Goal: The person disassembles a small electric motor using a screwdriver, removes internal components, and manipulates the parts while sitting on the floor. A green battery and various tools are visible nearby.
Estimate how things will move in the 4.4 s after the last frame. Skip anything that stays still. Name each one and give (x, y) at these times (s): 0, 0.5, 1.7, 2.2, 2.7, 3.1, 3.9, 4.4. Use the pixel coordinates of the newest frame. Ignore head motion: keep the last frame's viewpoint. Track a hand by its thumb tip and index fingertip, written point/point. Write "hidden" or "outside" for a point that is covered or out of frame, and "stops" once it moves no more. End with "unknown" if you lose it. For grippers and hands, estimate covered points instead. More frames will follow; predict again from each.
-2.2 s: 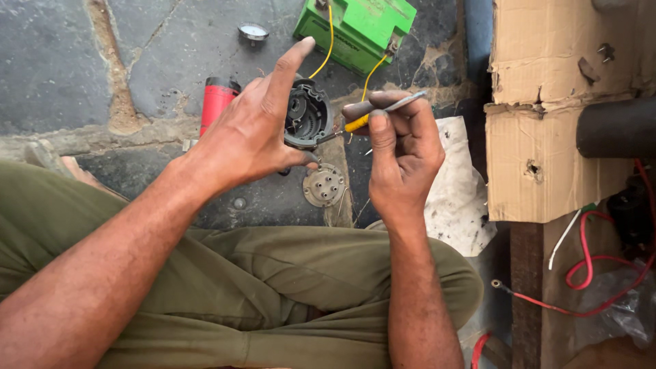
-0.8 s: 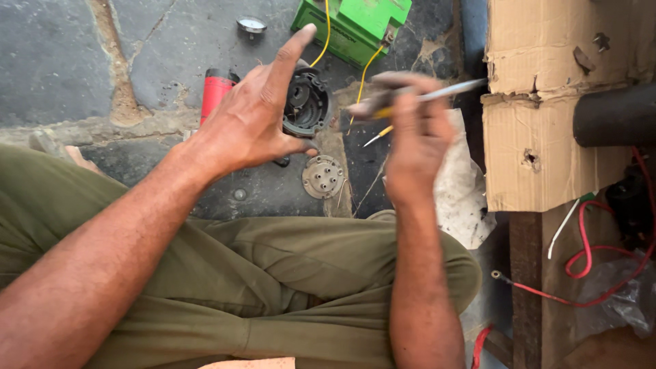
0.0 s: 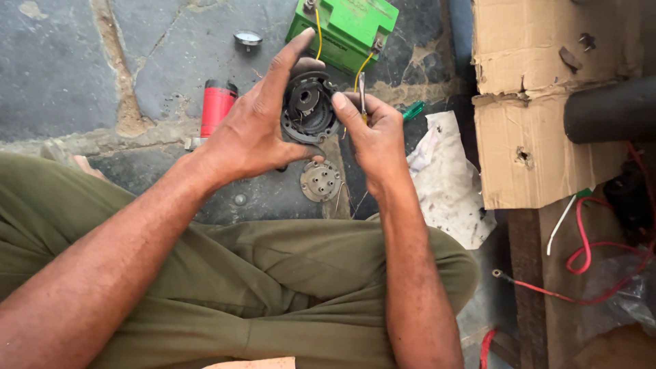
yellow-grip double-ended screwdriver: (363, 108) (373, 109) (332, 119) (344, 114) (345, 124) (335, 129) (363, 124) (358, 150)
left hand: (321, 162)/(304, 32) (291, 77)/(299, 68) (303, 87)/(313, 85) (292, 77)/(304, 78) (287, 76)/(299, 77) (291, 76)/(305, 76) (303, 85)/(308, 77) (304, 84)/(307, 68)
right hand: (338, 102)/(334, 104) (349, 97)/(345, 90) (317, 127)/(328, 84) (322, 125)/(330, 82) (319, 135)/(332, 95) (298, 133)/(327, 96) (328, 114)/(341, 100) (317, 148)/(319, 138)

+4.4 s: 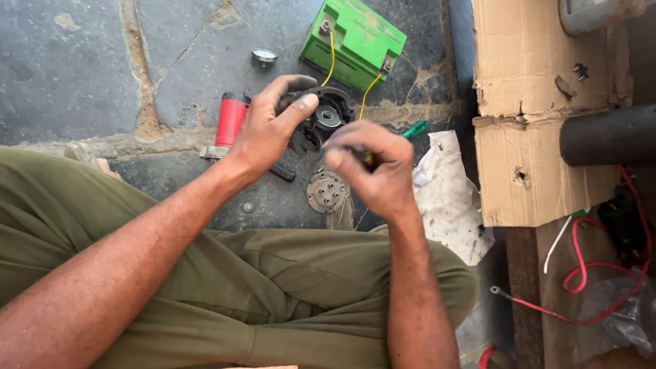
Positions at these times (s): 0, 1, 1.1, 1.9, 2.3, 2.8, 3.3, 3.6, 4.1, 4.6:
black round motor housing: (324, 118) (326, 120) (326, 120) (319, 116) (318, 111) (315, 109) (276, 78) (269, 76) (265, 78) (275, 84)
yellow-grip double-ended screwdriver: (367, 159) (348, 153) (347, 152) (380, 144) (346, 159) (343, 143) (341, 131) (342, 145) (349, 102) (342, 105)
left hand: (316, 94)/(319, 79) (312, 98)/(317, 93) (312, 97)/(318, 93) (304, 86)/(313, 85) (302, 85)/(309, 84) (311, 96)/(309, 84) (260, 60)/(262, 64) (250, 57)/(259, 67) (235, 52)/(264, 68) (250, 53)/(282, 73)
right hand: (327, 156)/(330, 147) (334, 148)/(339, 123) (333, 145)/(338, 122) (353, 127)/(361, 108) (313, 149)/(325, 133) (385, 100)/(381, 106) (343, 119)/(331, 125) (319, 141)/(320, 140) (367, 120)/(356, 98) (346, 129)/(343, 110)

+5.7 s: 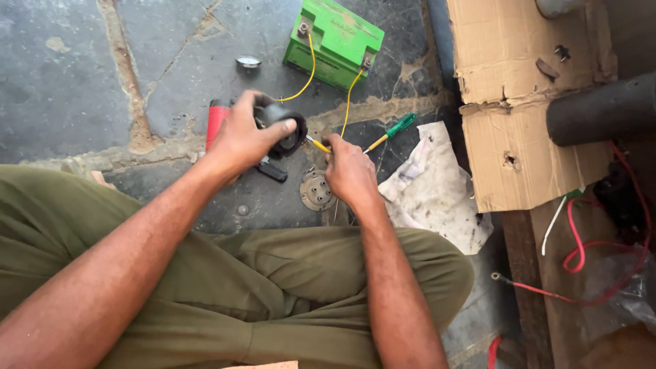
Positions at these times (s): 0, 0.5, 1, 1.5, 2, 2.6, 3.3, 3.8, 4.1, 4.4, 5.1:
black round motor housing: (284, 130) (292, 150) (275, 129) stops
yellow-grip double-ended screwdriver: (321, 147) (325, 154) (329, 167) (332, 176) (332, 175) (309, 138) (310, 145) (322, 105) (287, 132) (263, 132) (253, 132)
red motor with silver gear casing: (217, 125) (217, 125) (229, 127) (220, 134) (216, 79) (210, 58) (218, 86) (220, 84) (224, 83) (230, 86) (236, 94)
left hand: (292, 125)/(268, 102) (298, 147)/(280, 131) (250, 136)/(191, 84) (223, 103)/(210, 103) (206, 33)/(227, 42) (179, 30)/(209, 28) (192, 45)/(231, 50) (189, 45)/(218, 52) (194, 42)/(231, 51) (201, 44)/(224, 57) (208, 50)/(238, 61)
right hand: (330, 157)/(328, 142) (335, 167)/(330, 146) (347, 183)/(342, 163) (353, 177)/(356, 160) (336, 165)/(341, 149) (320, 140)/(328, 118) (316, 150)/(324, 132) (326, 108)/(335, 95) (284, 137)/(296, 122) (260, 143)/(266, 117) (252, 144)/(263, 124)

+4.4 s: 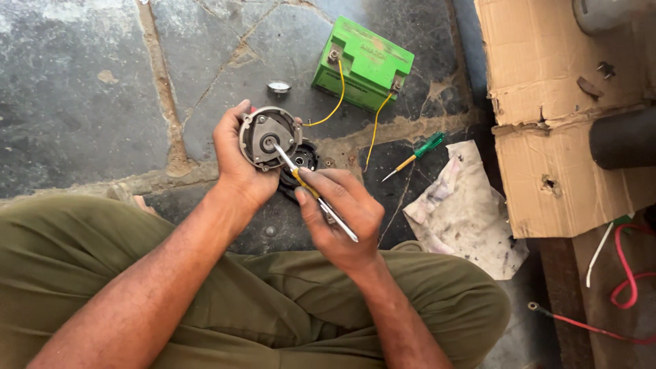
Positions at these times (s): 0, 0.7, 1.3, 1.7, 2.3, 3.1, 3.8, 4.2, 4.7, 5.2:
black round motor housing: (302, 161) (302, 161) (302, 161) (302, 161) (302, 161) (302, 161) (300, 171) (302, 171) (323, 155) (326, 156)
yellow-grip double-ended screwdriver: (305, 182) (297, 183) (296, 182) (313, 180) (370, 163) (334, 206) (306, 231) stops
red motor with silver gear casing: (270, 137) (276, 144) (277, 145) (279, 147) (271, 136) (233, 113) (249, 125) stops
left hand: (244, 103)/(263, 112) (250, 107)/(275, 114) (254, 112)/(283, 121) (257, 113)/(287, 123) (244, 106)/(270, 105) (195, 90)/(222, 89) (217, 102)/(245, 105) stops
right hand: (301, 190)/(307, 168) (294, 191)/(304, 174) (296, 190)/(304, 181) (323, 173)/(313, 177) (360, 161)/(360, 145) (326, 215)/(346, 205) (294, 213)/(297, 169) (294, 200)/(301, 170) (347, 159)/(317, 152) (351, 156)/(311, 151)

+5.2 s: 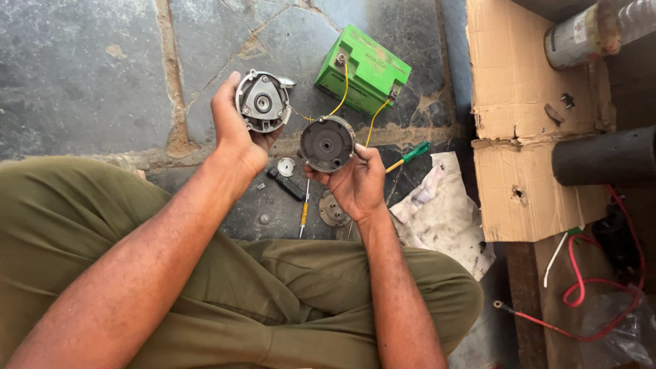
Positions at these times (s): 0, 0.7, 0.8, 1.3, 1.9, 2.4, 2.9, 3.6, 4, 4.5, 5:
black round motor housing: (327, 144) (324, 142) (324, 142) (324, 138) (332, 118) (311, 130) (314, 121) (318, 121) (309, 124) (320, 128) (319, 159)
red motor with silver gear casing: (262, 101) (263, 102) (263, 102) (269, 108) (272, 117) (269, 126) (260, 116) (271, 105) (270, 114) (272, 117) (268, 107)
left hand: (234, 74)/(262, 80) (235, 74)/(261, 80) (236, 75)/(262, 80) (245, 80)/(273, 86) (260, 89)/(270, 98) (266, 101)/(287, 109) (267, 93)/(260, 111) (283, 92)/(242, 95) (271, 99)/(262, 111) (268, 92)/(288, 100) (245, 84)/(267, 85)
right hand: (358, 144)/(319, 135) (354, 144)/(320, 139) (354, 144)/(320, 138) (353, 143)/(322, 135) (332, 148)/(344, 127) (286, 164)/(311, 135) (298, 153)/(321, 130) (318, 151)/(325, 136) (297, 158)/(324, 135) (295, 159)/(341, 132) (308, 176)/(331, 154)

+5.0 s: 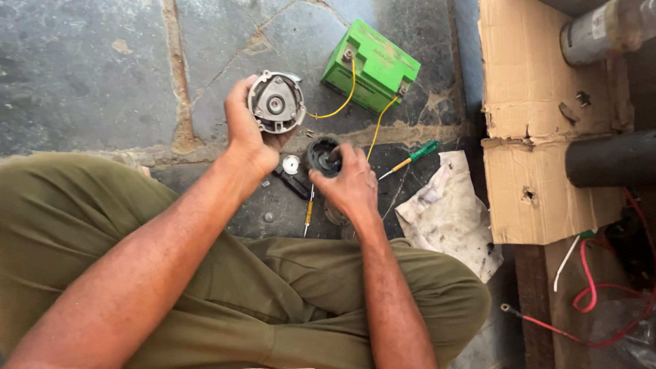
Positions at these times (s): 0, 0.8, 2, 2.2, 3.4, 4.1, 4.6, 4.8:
black round motor housing: (325, 157) (341, 157) stops
yellow-grip double-ended screwdriver: (309, 209) (309, 209) (317, 209) (339, 165) (316, 171) (317, 171) (324, 168) (327, 169)
red motor with silver gear casing: (275, 103) (238, 86) (244, 91) (261, 101) (278, 120) (279, 124) stops
left hand: (252, 78)/(275, 79) (201, 55)/(220, 64) (207, 57)/(220, 71) (232, 67)/(248, 78) (256, 79)/(267, 94) (257, 88)/(285, 99) (259, 92)/(287, 100) (257, 92)/(273, 100)
right hand: (313, 173)/(337, 151) (324, 190)/(342, 181) (318, 221)/(326, 213) (329, 179)/(333, 170) (301, 175)/(301, 152) (304, 171)/(301, 151) (314, 169)/(309, 153) (314, 168)/(310, 154)

